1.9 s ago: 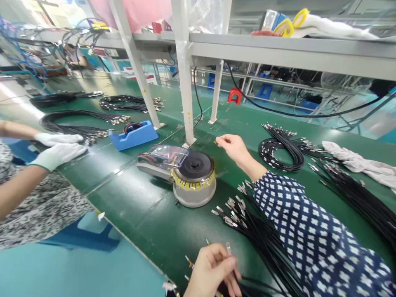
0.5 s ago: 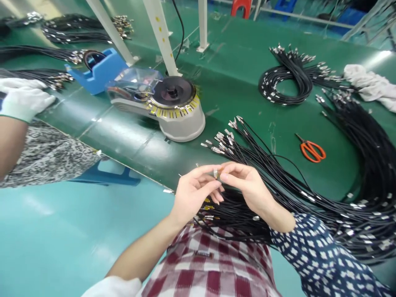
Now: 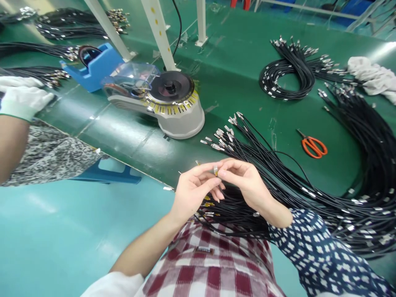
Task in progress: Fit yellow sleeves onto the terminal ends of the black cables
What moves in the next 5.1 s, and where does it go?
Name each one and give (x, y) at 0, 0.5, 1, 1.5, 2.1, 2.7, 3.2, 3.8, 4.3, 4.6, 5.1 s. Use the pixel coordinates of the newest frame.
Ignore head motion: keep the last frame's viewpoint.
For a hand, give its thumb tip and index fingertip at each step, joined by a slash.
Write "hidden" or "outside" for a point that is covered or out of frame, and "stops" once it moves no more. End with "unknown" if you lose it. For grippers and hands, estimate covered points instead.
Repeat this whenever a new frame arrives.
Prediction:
left hand: (221, 178)/(221, 165) (221, 178)/(221, 165) (220, 175)/(222, 165) (214, 168)/(227, 165) (219, 176)/(221, 169) (222, 176)/(216, 177) (222, 177)/(216, 178) (221, 178)/(218, 182) (226, 180)/(216, 179) (224, 180)/(217, 181) (223, 178)/(220, 181)
right hand: (219, 173)/(221, 175) (217, 171)/(221, 175) (217, 170)/(219, 174) (222, 171)/(223, 171) (224, 172)/(224, 174) (229, 166)/(220, 170) (221, 171)/(221, 175) (217, 172)/(219, 176) (218, 174)/(220, 176) stops

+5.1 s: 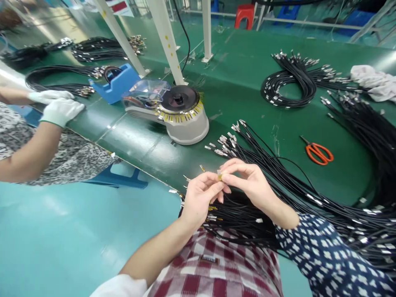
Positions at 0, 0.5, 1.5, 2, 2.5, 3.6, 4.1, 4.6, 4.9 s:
black cable with metal terminal: (222, 183) (222, 183) (207, 179) hidden hidden hidden hidden hidden hidden
black cable with metal terminal: hidden hidden hidden (225, 184) (227, 187) (218, 188) (217, 187) (225, 186) (249, 195)
yellow tape sleeve: hidden hidden hidden (247, 171) hidden (232, 173) (226, 178) (263, 187) (286, 192)
left hand: (225, 181)/(222, 184) (225, 181)/(225, 184) (208, 183)/(203, 172) (226, 178)/(227, 170) (228, 185)/(230, 167) (218, 183)/(222, 185) (220, 185)/(218, 171) (223, 186)/(222, 182) (249, 199)/(244, 200)
right hand: (222, 177)/(223, 179) (219, 178)/(221, 180) (249, 162)/(252, 166) (248, 181)/(248, 176) (224, 180)/(226, 186) (238, 171)/(234, 172) (228, 180)/(232, 172) (304, 142)/(302, 136) (321, 156)/(321, 156)

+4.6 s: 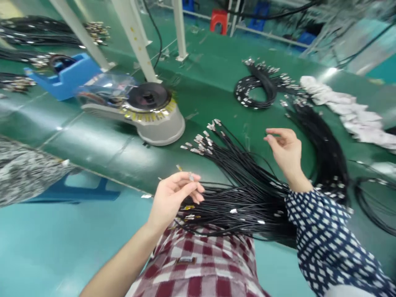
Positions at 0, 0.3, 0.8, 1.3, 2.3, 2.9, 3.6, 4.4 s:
orange-handled scissors: (279, 146) (279, 146) (299, 178) (288, 204) (277, 231) (276, 235) (280, 155) hidden
black cable with metal terminal: (200, 182) (223, 187) (244, 200) (244, 204) (245, 217) (245, 221) (232, 209) (223, 188)
yellow tape sleeve: (235, 179) (254, 181) (284, 186) (268, 209) hidden hidden hidden (272, 151)
left hand: (198, 182)/(198, 179) (223, 192)/(219, 192) (245, 200)/(240, 207) (242, 203)/(242, 208) (241, 217)/(244, 224) (238, 217)/(244, 221) (227, 206)/(233, 210) (223, 192)/(222, 195)
right hand: (268, 137)/(266, 133) (283, 149)/(284, 149) (296, 179)/(291, 186) (286, 204)/(276, 204) (268, 234)/(289, 239) (264, 242)/(282, 247) (283, 154)/(278, 155) (279, 151)/(277, 146)

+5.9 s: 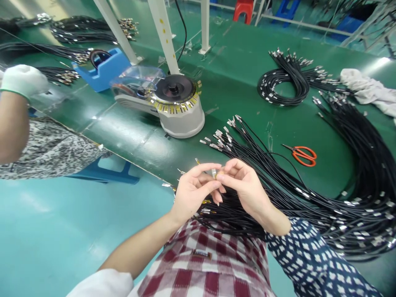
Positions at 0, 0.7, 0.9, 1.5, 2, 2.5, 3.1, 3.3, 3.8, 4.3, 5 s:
black cable with metal terminal: (217, 181) (217, 180) (218, 179) (217, 180) (215, 180) (216, 181) (216, 182) (216, 180) (217, 181) (218, 183) (205, 177)
left hand: (222, 180)/(221, 168) (214, 171)/(219, 165) (213, 173)/(219, 165) (216, 177)/(216, 165) (219, 178)/(213, 182) (218, 179)/(214, 183) (221, 181)/(212, 184) (220, 179)/(214, 183) (224, 183)/(219, 185) (220, 182)/(215, 185) (203, 175)/(201, 184)
right hand: (219, 175)/(228, 173) (226, 171)/(229, 171) (230, 164)/(224, 168) (221, 173)/(221, 177) (218, 172)/(218, 176) (216, 173)/(221, 181) (218, 176)/(219, 182) (218, 176)/(219, 177) (218, 180)/(216, 178) (223, 168)/(220, 174) (238, 164)/(237, 164)

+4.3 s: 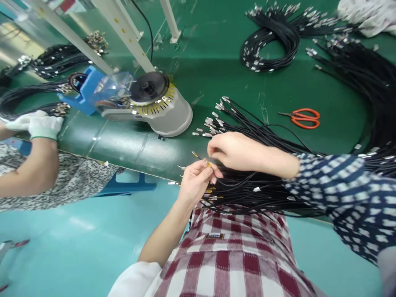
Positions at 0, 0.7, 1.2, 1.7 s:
black cable with metal terminal: (213, 170) (203, 167) hidden hidden
left hand: (214, 168)/(213, 172) (200, 166)/(201, 175) unknown
right hand: (218, 155)/(215, 161) (234, 147)/(234, 147) (237, 144)/(235, 142) (238, 195)/(241, 200)

